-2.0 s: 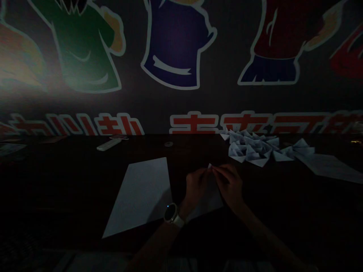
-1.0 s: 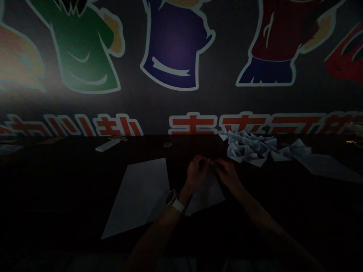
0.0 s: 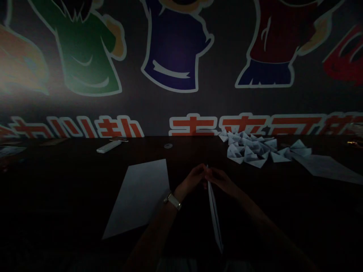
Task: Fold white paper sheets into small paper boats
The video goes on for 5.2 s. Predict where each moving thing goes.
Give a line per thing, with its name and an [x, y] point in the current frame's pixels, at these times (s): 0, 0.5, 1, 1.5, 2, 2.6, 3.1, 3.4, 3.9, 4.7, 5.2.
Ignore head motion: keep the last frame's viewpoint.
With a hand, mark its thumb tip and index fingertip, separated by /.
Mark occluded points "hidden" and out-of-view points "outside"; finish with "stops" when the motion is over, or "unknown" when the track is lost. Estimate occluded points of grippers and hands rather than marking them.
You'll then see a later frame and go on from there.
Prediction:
folded white paper: [214, 208] [219, 205] [222, 200] [213, 171] [219, 174] [214, 180] [206, 171] [211, 164] [212, 163] [204, 172] [207, 169]
left hand: [209, 171]/[207, 174] [208, 170]/[208, 174] [210, 172]/[213, 165] [212, 172]/[211, 158] [212, 175]/[216, 159] [211, 169]/[212, 172] [203, 164]/[202, 165] [203, 164]/[204, 167] [200, 160]/[204, 167] [197, 159]/[199, 161] [202, 161]/[200, 168]
right hand: [206, 176]/[206, 178] [209, 173]/[211, 176] [215, 177]/[209, 164] [216, 176]/[210, 169] [224, 169]/[216, 157] [218, 174]/[212, 163] [212, 176]/[209, 179] [214, 171]/[213, 172] [213, 173]/[211, 176] [208, 182]/[208, 189] [209, 179]/[209, 181]

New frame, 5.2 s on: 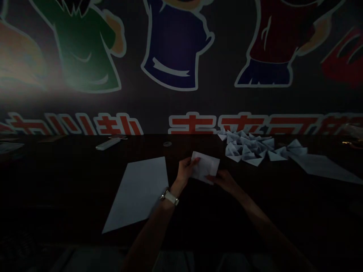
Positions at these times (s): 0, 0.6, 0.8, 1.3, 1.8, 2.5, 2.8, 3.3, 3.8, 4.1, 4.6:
folded white paper: [205, 167] [213, 166] [214, 166] [211, 162] [212, 170] [210, 170] [208, 172] [210, 175] [207, 172] [207, 166] [209, 177]
left hand: [200, 159]/[198, 165] [205, 164]/[204, 169] [201, 162]/[202, 168] [199, 162]/[200, 152] [198, 167]/[203, 158] [195, 165]/[199, 168] [195, 164]/[199, 166] [198, 165]/[204, 164] [200, 160]/[201, 163] [195, 159]/[197, 158] [201, 165]/[200, 159]
right hand: [207, 176]/[207, 178] [222, 162]/[222, 162] [224, 162]/[222, 162] [223, 162]/[221, 159] [222, 161]/[213, 166] [220, 166]/[215, 162] [218, 168]/[213, 162] [214, 175]/[207, 163] [215, 177]/[203, 165] [212, 173]/[214, 158] [219, 173]/[218, 176]

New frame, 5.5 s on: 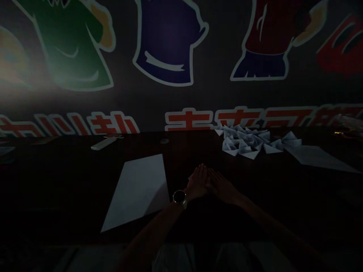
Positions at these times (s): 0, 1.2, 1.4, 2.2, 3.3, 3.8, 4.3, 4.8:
left hand: [207, 181]/[205, 169] [198, 182]/[201, 182] [194, 178]/[195, 180] [195, 174]/[192, 176] [193, 173]/[193, 175] [194, 173]/[191, 169] [185, 169]/[184, 166] [205, 189]/[206, 174]
right hand: [207, 187]/[205, 171] [216, 180]/[211, 180] [213, 174]/[212, 178] [212, 173]/[213, 175] [209, 170]/[209, 172] [209, 171]/[210, 172] stops

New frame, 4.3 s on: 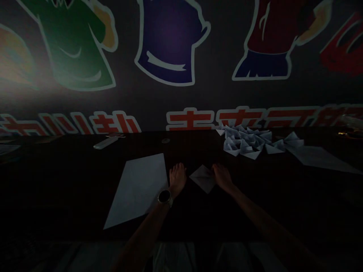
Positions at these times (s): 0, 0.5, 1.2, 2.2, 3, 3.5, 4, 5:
left hand: [186, 168]/[185, 166] [206, 189]/[207, 174] [207, 189]/[206, 174] [203, 192]/[204, 176] [191, 181]/[193, 182] [200, 168]/[201, 167] [205, 166]/[203, 168] [204, 182]/[208, 177]
right hand: [209, 170]/[212, 171] [210, 169]/[212, 169] [215, 194]/[214, 176] [209, 193]/[208, 175] [202, 185]/[204, 177] [211, 174]/[207, 173] [212, 179]/[212, 184] [219, 179]/[211, 177]

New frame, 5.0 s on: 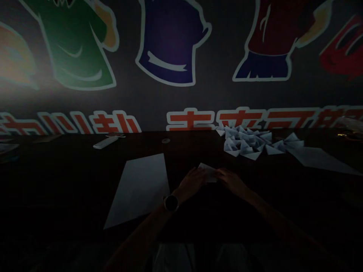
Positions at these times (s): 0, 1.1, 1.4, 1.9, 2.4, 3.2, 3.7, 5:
folded white paper: [207, 173] [205, 170] [205, 170] [205, 168] [203, 168] [204, 173] [209, 165] [206, 165]
left hand: [204, 183]/[208, 178] [195, 171]/[194, 174] [195, 171]/[194, 172] [207, 186]/[210, 173] [206, 188]/[207, 173] [201, 174]/[197, 174] [204, 170]/[201, 169] [209, 174]/[199, 156]
right hand: [219, 179]/[212, 177] [212, 167]/[214, 170] [211, 167]/[214, 170] [212, 167]/[213, 166] [208, 183]/[206, 168] [213, 171]/[212, 170] [218, 166]/[215, 164] [214, 166]/[212, 167]

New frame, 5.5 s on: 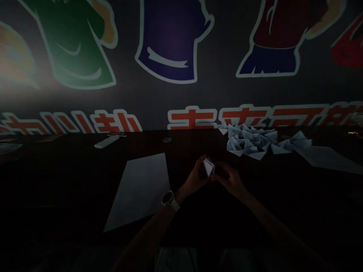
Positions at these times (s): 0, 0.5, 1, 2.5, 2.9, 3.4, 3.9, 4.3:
folded white paper: [209, 167] [212, 166] [212, 169] [218, 173] [218, 174] [213, 179] stops
left hand: [214, 179]/[206, 155] [207, 171]/[209, 160] [206, 171]/[209, 166] [214, 181]/[217, 175] [217, 182]/[220, 175] [211, 171]/[211, 179] [213, 175]/[211, 177] [211, 177]/[214, 166]
right hand: [214, 174]/[212, 165] [223, 168]/[218, 162] [222, 167]/[217, 162] [219, 171]/[216, 169] [221, 173]/[217, 167] [219, 179]/[211, 169] [216, 172]/[215, 175] [214, 172]/[211, 167]

